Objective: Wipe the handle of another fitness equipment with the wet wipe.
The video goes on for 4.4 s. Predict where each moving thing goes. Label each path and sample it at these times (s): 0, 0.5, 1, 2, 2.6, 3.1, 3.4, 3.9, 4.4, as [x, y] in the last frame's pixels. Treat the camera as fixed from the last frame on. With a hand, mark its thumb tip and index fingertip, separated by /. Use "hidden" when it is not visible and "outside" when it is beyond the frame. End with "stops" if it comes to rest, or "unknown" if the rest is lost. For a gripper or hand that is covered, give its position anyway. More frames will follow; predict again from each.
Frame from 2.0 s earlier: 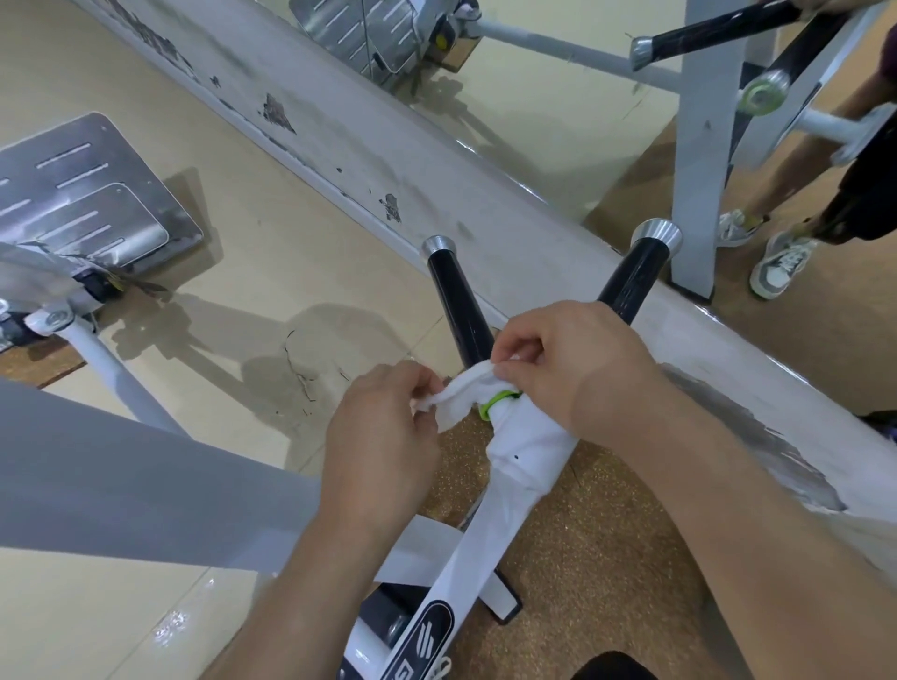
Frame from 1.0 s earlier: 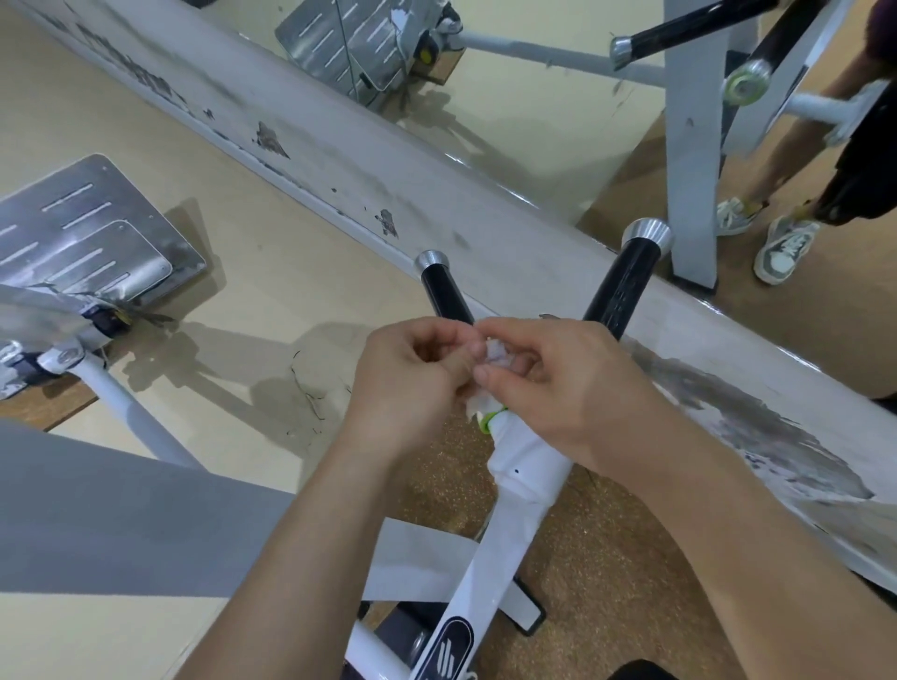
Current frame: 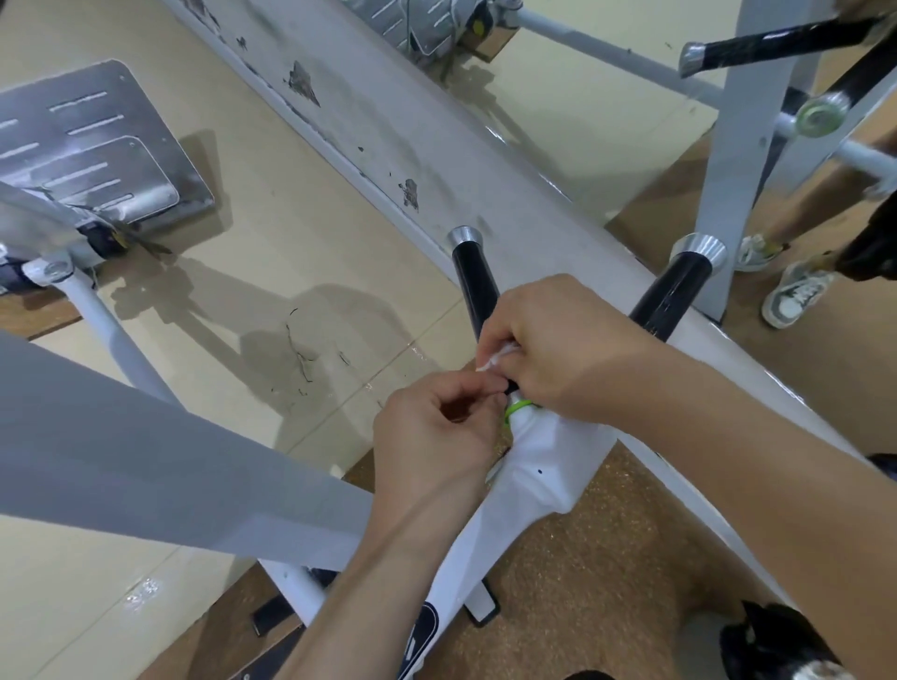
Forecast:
white wet wipe: [498, 356] [496, 333] [519, 343] [488, 325] [489, 303] [506, 304] [507, 300] [508, 285] [477, 270]
left hand: [500, 393]/[516, 382] [508, 391]/[528, 377] [520, 375]/[532, 374] [520, 372]/[484, 308] [490, 303]/[489, 302] [501, 305]/[503, 303] [507, 294]/[504, 289] [506, 272]/[505, 270] [467, 279]/[474, 270]
right hand: [487, 356]/[476, 366] [489, 328]/[480, 333] [501, 341]/[513, 347] [475, 322]/[480, 330] [509, 319]/[506, 321] [532, 310]/[522, 317] [526, 328]/[544, 348] [501, 333]/[523, 344] [491, 330]/[496, 305]

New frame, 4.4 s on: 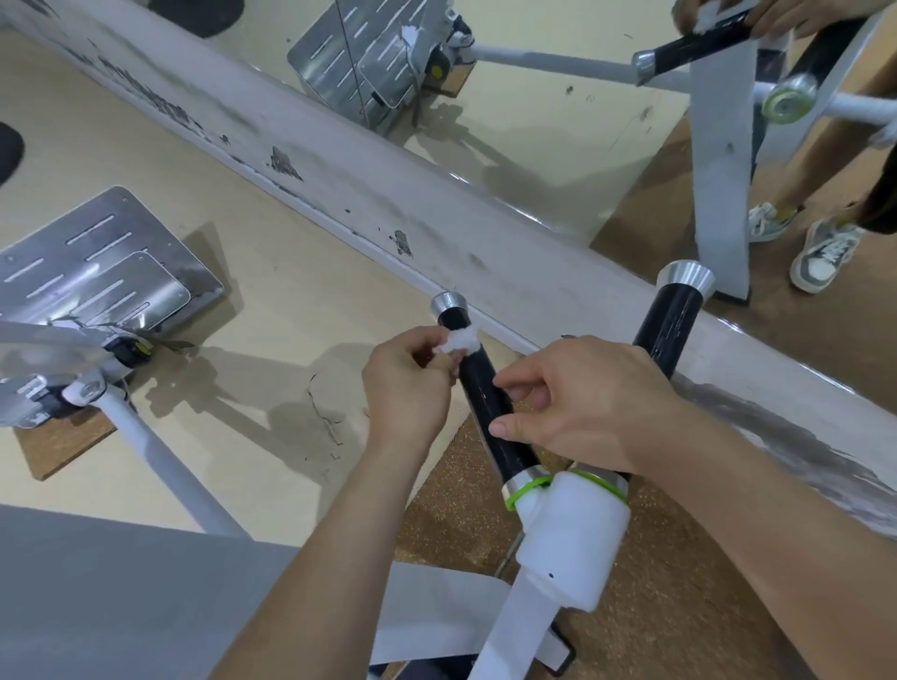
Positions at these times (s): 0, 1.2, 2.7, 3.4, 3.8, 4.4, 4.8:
white wet wipe: [461, 341] [493, 347] [451, 328] [427, 338] [431, 343] [442, 360] [448, 375]
left hand: [453, 351]/[458, 342] [493, 338]/[489, 333] [451, 324]/[454, 335] [434, 336]/[426, 329] [441, 353]/[433, 338] [454, 367]/[447, 355] [460, 373]/[448, 364]
right hand: [479, 415]/[483, 380] [477, 391]/[512, 399] [480, 311]/[458, 298] [459, 350]/[431, 312] [462, 354]/[441, 320] [470, 360]/[454, 343] [476, 369]/[460, 360]

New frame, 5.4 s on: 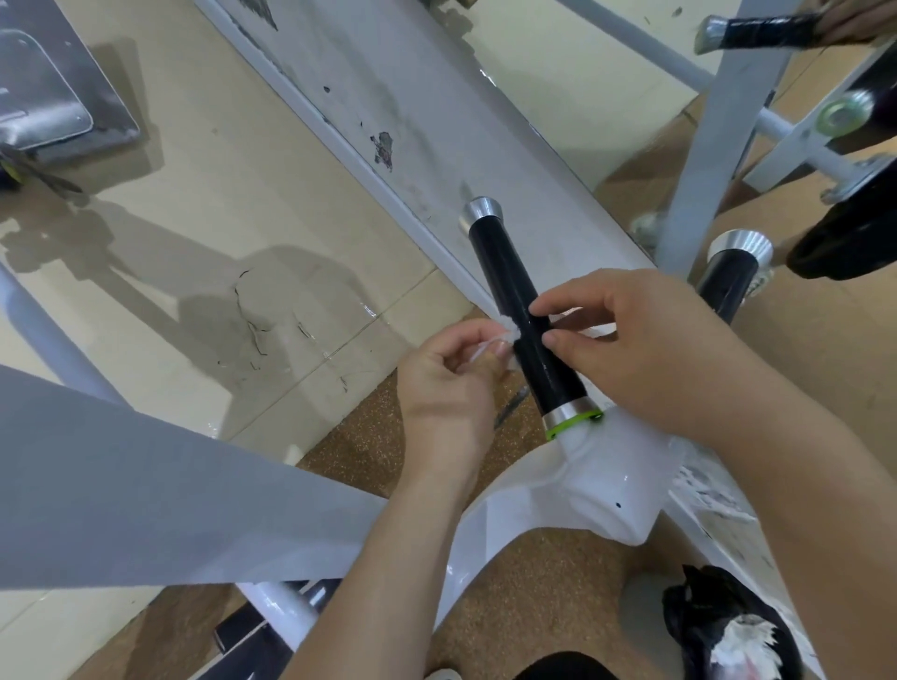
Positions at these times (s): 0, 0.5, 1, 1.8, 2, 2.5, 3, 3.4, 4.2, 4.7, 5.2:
white wet wipe: [503, 332] [521, 382] [602, 370] [548, 330] [545, 312] [530, 266] [511, 211] [513, 180] [457, 228] [454, 251] outside
left hand: [498, 344]/[510, 333] [520, 394]/[536, 386] [569, 377]/[634, 341] [570, 387]/[590, 375] [574, 387]/[589, 369] [580, 388]/[581, 343] [526, 299]/[543, 302] [526, 194]/[526, 171] [456, 236]/[480, 224] [448, 259]/[461, 242] [866, 322]/[853, 309]
right hand: [543, 329]/[523, 306] [576, 353]/[542, 328] [573, 398]/[584, 378] [548, 337]/[543, 326] [549, 327]/[543, 312] [538, 277]/[533, 262] [530, 226]/[516, 210] [510, 194]/[521, 182] [520, 217]/[513, 203] [525, 218]/[498, 211] outside

